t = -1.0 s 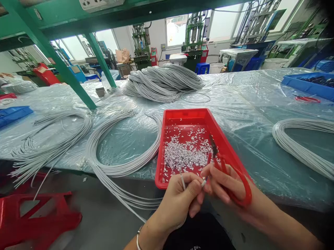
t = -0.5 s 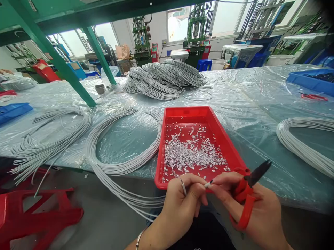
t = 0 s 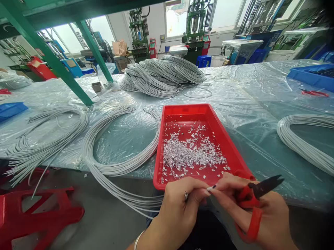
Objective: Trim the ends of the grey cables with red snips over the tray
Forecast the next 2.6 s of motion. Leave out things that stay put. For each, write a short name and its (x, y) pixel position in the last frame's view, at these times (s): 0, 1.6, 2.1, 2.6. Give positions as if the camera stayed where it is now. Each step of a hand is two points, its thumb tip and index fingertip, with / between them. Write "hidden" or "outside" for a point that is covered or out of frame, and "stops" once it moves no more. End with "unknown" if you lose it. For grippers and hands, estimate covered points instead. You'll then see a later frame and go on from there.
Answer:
red-handled snips: (253, 200) (251, 199) (246, 194) hidden
left hand: (208, 185)/(213, 197) (206, 185)/(215, 190) (206, 183)/(208, 185) (204, 179)/(206, 186)
right hand: (210, 186)/(212, 194) (209, 182)/(212, 191) (203, 180)/(208, 184) unknown

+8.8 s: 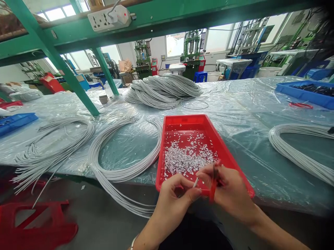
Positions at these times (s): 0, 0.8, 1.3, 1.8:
red-handled snips: (214, 181) (217, 193) (223, 197) (225, 198)
left hand: (205, 189)/(194, 196) (190, 178)/(192, 176) (195, 180)/(194, 177) (196, 177)/(196, 176)
right hand: (191, 174)/(202, 184) (220, 209)/(202, 178) (223, 205)/(204, 183) (233, 222)/(209, 181)

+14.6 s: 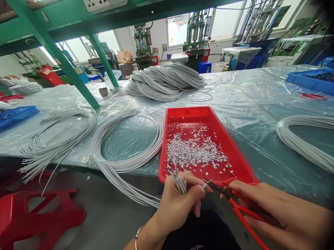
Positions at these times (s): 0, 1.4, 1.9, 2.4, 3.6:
red-handled snips: hidden (238, 186) (236, 169) (235, 168) hidden
left hand: (209, 185)/(208, 195) (215, 172)/(208, 180) (206, 166)/(208, 180) (207, 166)/(206, 176) (206, 165)/(205, 171)

